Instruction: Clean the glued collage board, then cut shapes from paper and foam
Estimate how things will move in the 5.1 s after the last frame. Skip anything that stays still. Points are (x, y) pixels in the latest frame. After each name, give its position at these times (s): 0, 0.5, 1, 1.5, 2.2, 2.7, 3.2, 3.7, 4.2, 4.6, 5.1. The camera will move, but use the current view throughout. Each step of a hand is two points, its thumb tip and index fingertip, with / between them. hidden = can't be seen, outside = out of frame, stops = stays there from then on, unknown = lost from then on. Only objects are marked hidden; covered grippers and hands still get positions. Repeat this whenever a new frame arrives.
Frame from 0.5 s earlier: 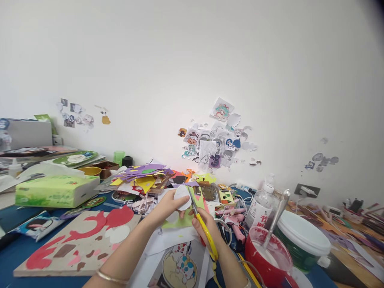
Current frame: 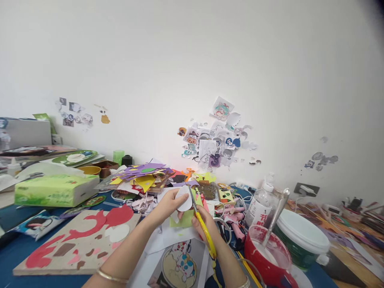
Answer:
yellow and red scissors: (200, 222) (200, 221) (201, 221) (201, 221) (201, 218) (193, 221) (193, 226) stops
small round white paper template: (184, 198) (184, 198) (186, 200) (185, 203) (184, 201) (180, 189) (195, 202) (197, 201) (220, 195) (213, 201) (239, 211)
rounded green foam cutout: hidden hidden hidden hidden hidden (183, 197) (194, 202) (196, 200) (182, 187) (182, 201) (193, 206)
light green foam sheet: (182, 218) (182, 217) (184, 218) (183, 219) (184, 220) (174, 223) stops
left hand: (191, 193)/(188, 204) (192, 191)/(189, 201) (193, 193)/(190, 203) (193, 196)/(191, 205) (192, 194)/(189, 202) (175, 179)/(183, 183) (200, 206)/(196, 200) (201, 205)/(197, 207) (181, 183)/(176, 190) (185, 189)/(186, 189) (190, 202)/(192, 203)
right hand: (190, 220)/(187, 212) (190, 219)/(190, 213) (192, 217)/(188, 210) (192, 218)/(188, 209) (192, 213)/(192, 210) (191, 226)/(192, 208) (202, 203)/(198, 207) (198, 206)/(197, 210) (221, 200)/(220, 205) (227, 198)/(218, 194) (196, 207)/(197, 215)

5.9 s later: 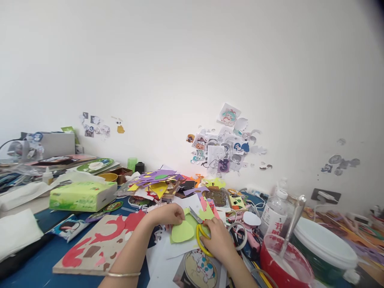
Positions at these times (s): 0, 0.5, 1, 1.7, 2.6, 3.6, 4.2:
yellow and red scissors: (203, 230) (206, 226) (212, 216) (221, 210) (225, 209) (219, 210) (227, 214)
rounded green foam cutout: (182, 232) (189, 269) stops
light green foam sheet: (191, 223) (191, 223) (202, 222) (213, 193) (220, 193) (207, 222) (207, 222)
white pattern sheet with black stripe: (179, 249) (179, 249) (179, 249) (179, 249) (188, 191) (196, 198) (211, 205)
left hand: (180, 225)/(183, 226) (194, 246)/(192, 244) (196, 222)/(196, 206) (212, 221)/(207, 197) (177, 190)/(179, 190) (192, 193)/(194, 189) (206, 202)/(208, 198)
right hand: (204, 235)/(204, 225) (207, 232)/(208, 222) (211, 222)/(214, 207) (219, 214)/(224, 200) (224, 210)/(230, 205) (212, 211)/(217, 201) (218, 206)/(219, 206)

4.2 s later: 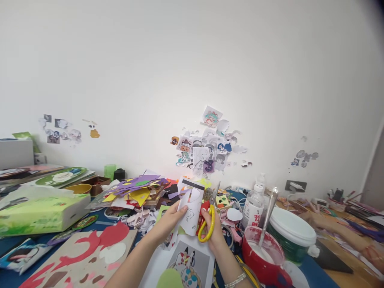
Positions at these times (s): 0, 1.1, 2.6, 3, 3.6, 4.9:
white pattern sheet with black stripe: (190, 207) (193, 201) (174, 200) (165, 194) (178, 193) (187, 190)
left hand: (189, 205)/(192, 200) (185, 201)/(184, 196) (165, 190)/(165, 186) (146, 188)/(145, 181) (166, 192)/(164, 186) (173, 193)/(175, 195)

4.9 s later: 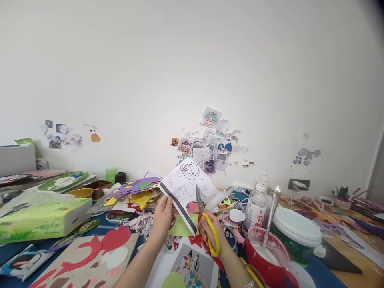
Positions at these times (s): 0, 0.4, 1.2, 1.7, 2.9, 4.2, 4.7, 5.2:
white pattern sheet with black stripe: (188, 192) (185, 194) (184, 199) (183, 202) (183, 206) (184, 197) (185, 198) (186, 200)
left hand: (174, 195)/(176, 197) (169, 193)/(171, 193) (166, 193)/(170, 192) (167, 194)/(172, 194) (196, 211)/(193, 222) (180, 198)/(179, 207) (180, 197)/(179, 204) (187, 201)/(180, 208)
right hand: (202, 213)/(196, 215) (201, 218)/(198, 215) (200, 221)/(196, 219) (200, 221)/(197, 221) (196, 222)/(194, 215) (198, 219)/(195, 217) (199, 220)/(196, 217) (200, 216)/(196, 216)

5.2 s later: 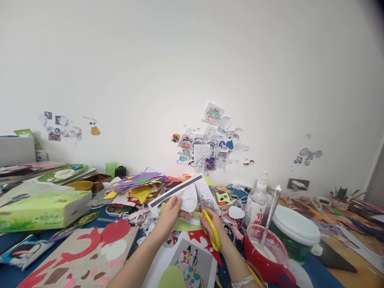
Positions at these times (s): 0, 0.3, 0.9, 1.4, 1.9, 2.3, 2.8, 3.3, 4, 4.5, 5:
yellow and red scissors: (206, 218) (207, 218) (207, 217) (205, 220) (207, 219) (206, 219) (206, 220) (205, 221) (203, 225) stops
left hand: (187, 197)/(180, 204) (188, 199)/(183, 206) (186, 196)/(185, 195) (191, 200)/(188, 201) (192, 203)/(189, 203) (193, 203)/(189, 203) (191, 202)/(187, 203) (189, 202)/(184, 201) (186, 197)/(181, 196) (184, 197)/(180, 191) (185, 200)/(182, 192)
right hand: (200, 212)/(196, 212) (200, 211)/(195, 207) (199, 211)/(197, 208) (197, 214)/(196, 206) (200, 213)/(195, 205) (198, 214)/(194, 207) (199, 212)/(194, 211) (198, 216)/(193, 213) (195, 222)/(191, 214) stops

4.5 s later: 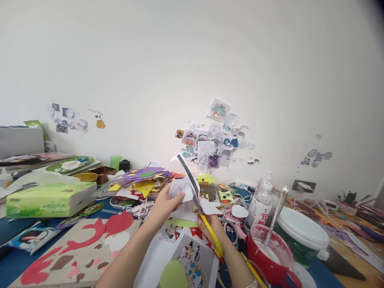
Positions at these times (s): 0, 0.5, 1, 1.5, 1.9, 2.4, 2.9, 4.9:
left hand: (188, 193)/(184, 187) (188, 196)/(185, 187) (188, 196)/(185, 187) (188, 198)/(186, 193) (187, 199)/(186, 193) (192, 198)/(187, 197) (195, 196)/(191, 203) (190, 192)/(185, 198)
right hand: (197, 220)/(195, 209) (196, 219)/(194, 205) (195, 219)/(191, 206) (195, 219)/(193, 206) (195, 220)/(192, 206) (198, 216)/(194, 206) (200, 212)/(194, 205) unknown

